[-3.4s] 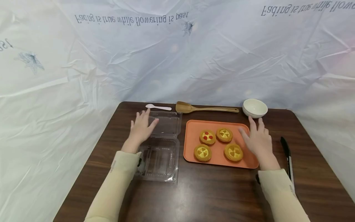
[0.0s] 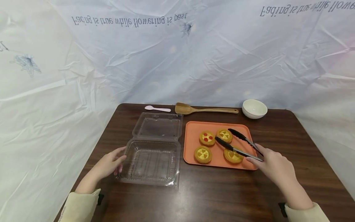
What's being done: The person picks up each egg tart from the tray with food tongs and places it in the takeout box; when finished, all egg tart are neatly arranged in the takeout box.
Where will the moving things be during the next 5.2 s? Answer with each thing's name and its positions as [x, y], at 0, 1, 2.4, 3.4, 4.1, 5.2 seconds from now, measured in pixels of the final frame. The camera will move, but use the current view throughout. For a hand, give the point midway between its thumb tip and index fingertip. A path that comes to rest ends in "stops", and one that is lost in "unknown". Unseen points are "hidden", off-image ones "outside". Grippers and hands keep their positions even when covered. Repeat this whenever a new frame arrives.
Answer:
black and steel food tongs: [247, 149] [244, 148] [196, 151] [169, 159] [163, 159] [200, 144]
egg tart with yellow fruit: [224, 136] [221, 135] [173, 141] [146, 155] [140, 155] [140, 155]
right hand: [253, 153] [251, 151] [205, 155] [174, 162] [165, 161] [206, 149]

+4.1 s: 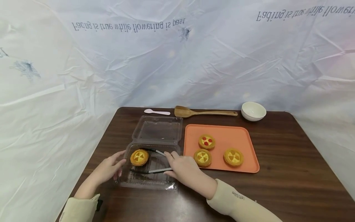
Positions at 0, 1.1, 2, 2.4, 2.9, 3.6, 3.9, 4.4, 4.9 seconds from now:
black and steel food tongs: [162, 162] [199, 146] [226, 151] [228, 151] [228, 152] [222, 149] [212, 150] [193, 157] [185, 162]
egg tart with red berries: [207, 142] [207, 142] [207, 142] [207, 142] [207, 142] [199, 137] [188, 137] [169, 149] [162, 155]
right hand: [165, 164] [206, 151] [231, 156] [234, 156] [233, 157] [227, 155] [219, 156] [200, 163] [191, 166]

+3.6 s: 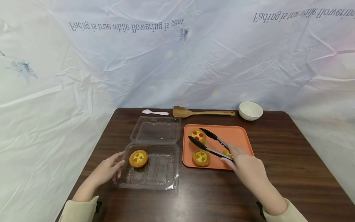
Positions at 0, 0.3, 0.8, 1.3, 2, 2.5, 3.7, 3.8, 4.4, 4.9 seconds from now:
black and steel food tongs: [221, 148] [211, 149] [193, 157] [184, 162] [181, 164] [187, 161] [224, 157] [225, 159] [223, 168] [224, 168]
egg tart with red berries: [198, 136] [188, 136] [168, 148] [161, 155] [158, 159] stops
right hand: [226, 154] [218, 155] [199, 162] [191, 166] [186, 167] [193, 165] [231, 162] [232, 164] [230, 172] [231, 173]

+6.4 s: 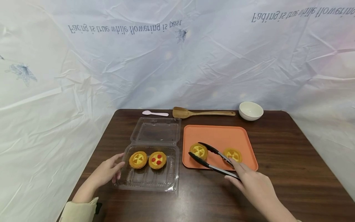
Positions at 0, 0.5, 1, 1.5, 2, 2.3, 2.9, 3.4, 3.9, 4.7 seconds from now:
black and steel food tongs: [222, 164] [207, 161] [185, 167] [173, 172] [166, 173] [165, 173] [179, 171] [195, 165] [219, 162] [242, 165]
egg tart with yellow fruit: [198, 152] [182, 150] [159, 160] [147, 168] [143, 171] [143, 175] stops
right hand: [229, 170] [213, 167] [190, 171] [179, 175] [173, 177] [172, 176] [185, 174] [201, 170] [223, 166] [247, 172]

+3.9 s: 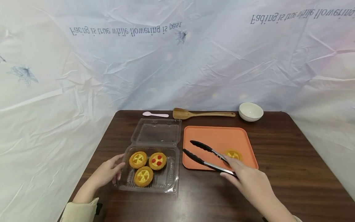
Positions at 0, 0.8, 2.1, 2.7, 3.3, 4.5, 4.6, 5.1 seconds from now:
black and steel food tongs: [219, 162] [242, 166] [256, 174] [252, 172] [232, 174] [196, 172] [195, 173] [189, 178]
egg tart with yellow fruit: [233, 155] [233, 155] [232, 157] [226, 157] [206, 159] [169, 160] [168, 162] [164, 170]
right hand: [223, 167] [247, 173] [262, 181] [258, 179] [236, 179] [202, 177] [201, 178] [195, 181]

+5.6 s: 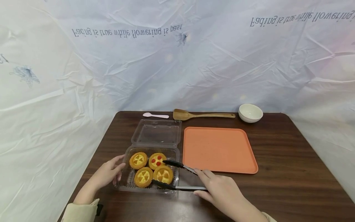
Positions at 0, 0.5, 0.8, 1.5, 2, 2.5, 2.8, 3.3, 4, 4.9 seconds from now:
black and steel food tongs: [188, 179] [198, 171] [213, 163] [252, 156] [277, 156] [283, 160] [281, 162] [280, 163] stops
right hand: [194, 183] [203, 175] [218, 167] [257, 159] [284, 159] [292, 163] [289, 166] [285, 173] [266, 161] [188, 157]

